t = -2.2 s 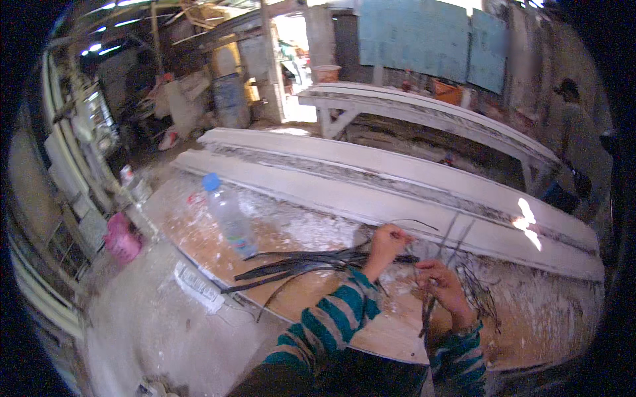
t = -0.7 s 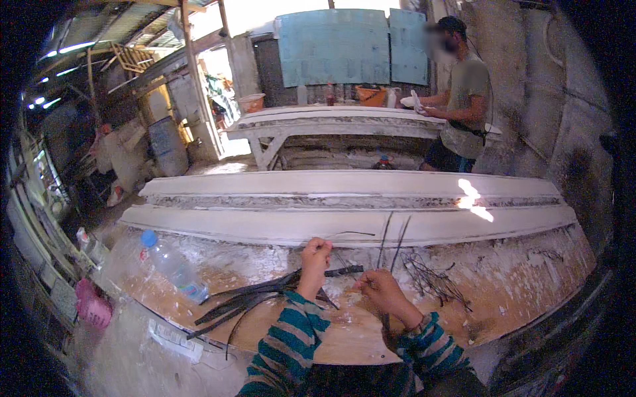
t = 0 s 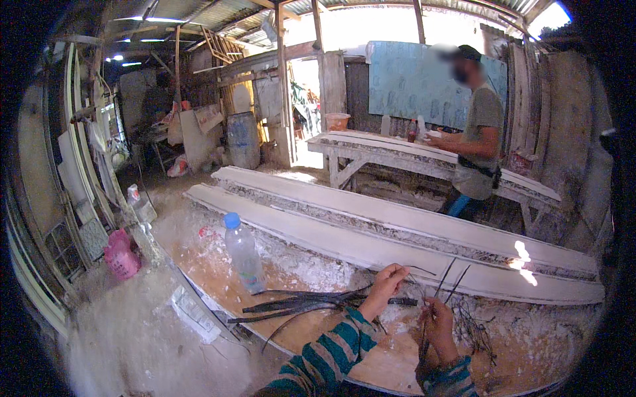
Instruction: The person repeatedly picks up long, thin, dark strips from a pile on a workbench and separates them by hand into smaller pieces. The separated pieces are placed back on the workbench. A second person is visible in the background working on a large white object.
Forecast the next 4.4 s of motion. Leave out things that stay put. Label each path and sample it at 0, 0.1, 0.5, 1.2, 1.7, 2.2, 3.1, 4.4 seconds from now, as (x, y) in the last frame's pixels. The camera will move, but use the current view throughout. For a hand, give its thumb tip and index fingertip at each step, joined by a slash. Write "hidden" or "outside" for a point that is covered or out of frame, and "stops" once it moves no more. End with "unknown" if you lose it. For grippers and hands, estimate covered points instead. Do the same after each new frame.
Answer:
thin black folded strip: (417, 286) (416, 286) (410, 296) (395, 319) (394, 385) (478, 342) (466, 355) (466, 355)
long black plastic strip: (446, 299) (446, 299) (446, 299) (446, 299) (446, 299) (446, 299) (438, 319) outside
left hand: (406, 269)/(404, 275) (407, 269)/(405, 275) (390, 273)/(392, 269) (405, 281)/(404, 284) (393, 365)/(394, 362) (357, 374)/(361, 368) (368, 387)/(379, 372) outside
right hand: (426, 310)/(425, 309) (426, 308)/(425, 306) (407, 322)/(409, 314) (400, 352)/(402, 343) outside (477, 360)/(484, 355) (433, 370)/(440, 357) outside

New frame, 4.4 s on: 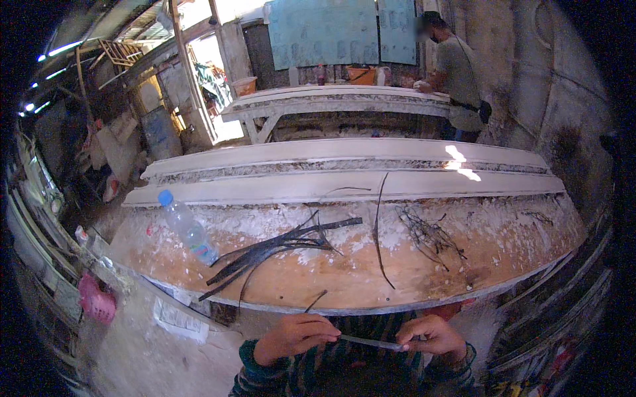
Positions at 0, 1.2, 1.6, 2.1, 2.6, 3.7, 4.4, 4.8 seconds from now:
long black plastic strip: (356, 339) (366, 258) (363, 241) (370, 224) (380, 163) (369, 187) (388, 206) (389, 215)
left hand: (332, 341)/(336, 333) (352, 261)/(363, 251) (330, 244)/(337, 233) (330, 241)/(335, 234) (359, 206)/(358, 209) (366, 213)/(367, 212) (366, 226)/(367, 221) (371, 238)/(373, 233)
right hand: (404, 349)/(401, 346) (382, 273)/(367, 273) (411, 242)/(407, 251) (458, 213)/(447, 203) (402, 201)/(401, 203) (370, 212)/(370, 213) (371, 215)/(376, 197) (395, 197)/(403, 183)

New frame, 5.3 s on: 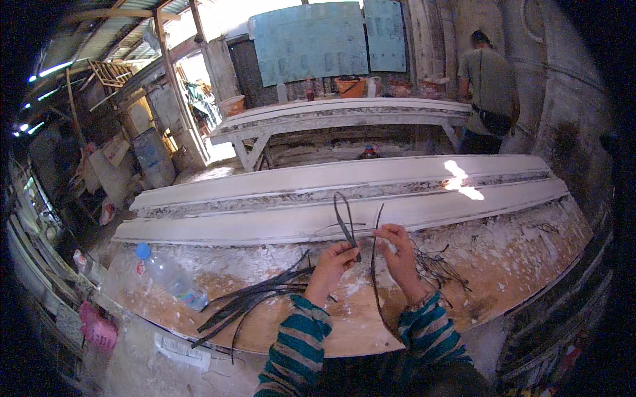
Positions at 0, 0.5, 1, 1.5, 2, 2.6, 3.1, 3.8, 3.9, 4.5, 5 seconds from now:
long black plastic strip: (344, 218) (341, 219) (337, 224) (332, 225) (331, 230) (327, 226) (335, 224) (365, 220) (365, 220) (359, 217) (354, 217)
right hand: (381, 241)/(378, 236) (362, 259)/(359, 250) (360, 259)/(361, 252) (363, 255)/(365, 253) (367, 249)/(367, 245) (361, 255)/(359, 257) (365, 252)/(362, 253) (370, 249)/(366, 248) (369, 249)/(365, 247) (371, 246)/(365, 242) (365, 250)/(364, 249)

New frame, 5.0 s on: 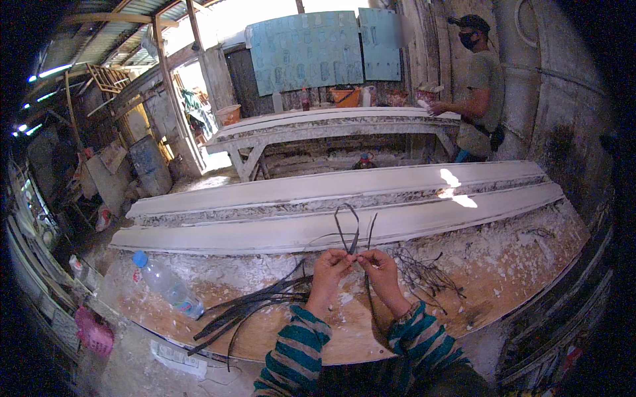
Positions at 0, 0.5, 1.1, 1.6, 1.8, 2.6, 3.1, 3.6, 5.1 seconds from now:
long black plastic strip: (348, 227) (352, 229) (360, 233) (368, 256) (374, 245) (381, 250) (361, 261) stops

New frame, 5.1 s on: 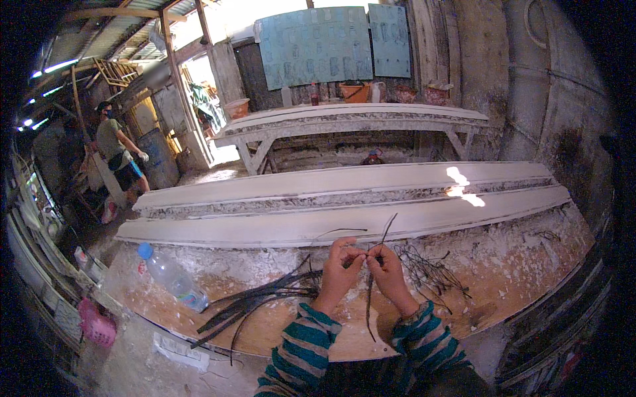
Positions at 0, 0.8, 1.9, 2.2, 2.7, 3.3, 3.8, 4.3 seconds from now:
long black plastic strip: (366, 253) (366, 255) (365, 254) (362, 257) (359, 257) (351, 256) (378, 246) (362, 243)
left hand: (362, 256)/(354, 242) (362, 256)/(362, 252) (364, 258)/(364, 254) (364, 259)/(365, 255) (357, 252)/(358, 255) (342, 245)/(343, 246) (370, 274)/(369, 250) (342, 249)/(340, 241)
right hand: (367, 258)/(370, 259) (372, 256)/(370, 256) (371, 256)/(369, 250) (370, 257)/(368, 252) (365, 261)/(362, 252) (359, 267)/(363, 258) (374, 253)/(371, 248) (393, 241)/(390, 237)

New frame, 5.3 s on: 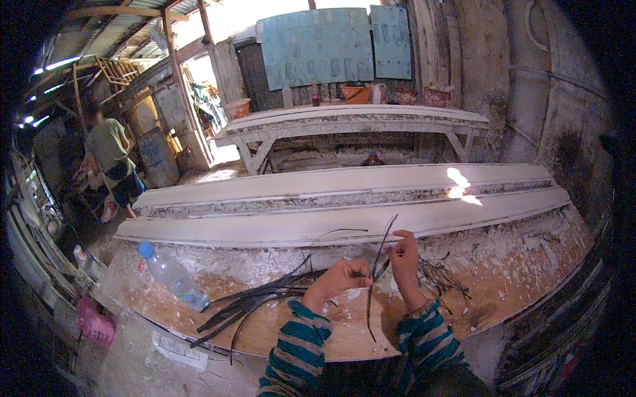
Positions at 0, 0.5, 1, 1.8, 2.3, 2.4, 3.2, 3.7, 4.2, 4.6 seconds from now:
long black plastic strip: (382, 269) (350, 250) (330, 265) (378, 269) (380, 250) (369, 245) (336, 261) (376, 268) (366, 248) (331, 260)
left hand: (372, 281)/(366, 280) (329, 242)/(325, 244) (321, 241)/(319, 243) (371, 280)/(367, 277) (365, 265)/(360, 264) (351, 253)/(347, 252) (326, 245)/(324, 244) (365, 280)/(362, 275) (350, 257)/(346, 258) (321, 243)/(319, 243)
right hand: (387, 249)/(394, 237) (371, 261)/(373, 255) (347, 293)/(344, 287) (379, 254)/(384, 254) (396, 242)/(397, 236) (392, 245)/(393, 240) (349, 288)/(352, 281) (381, 252)/(382, 247) (388, 246)/(385, 240) (347, 284)/(342, 282)

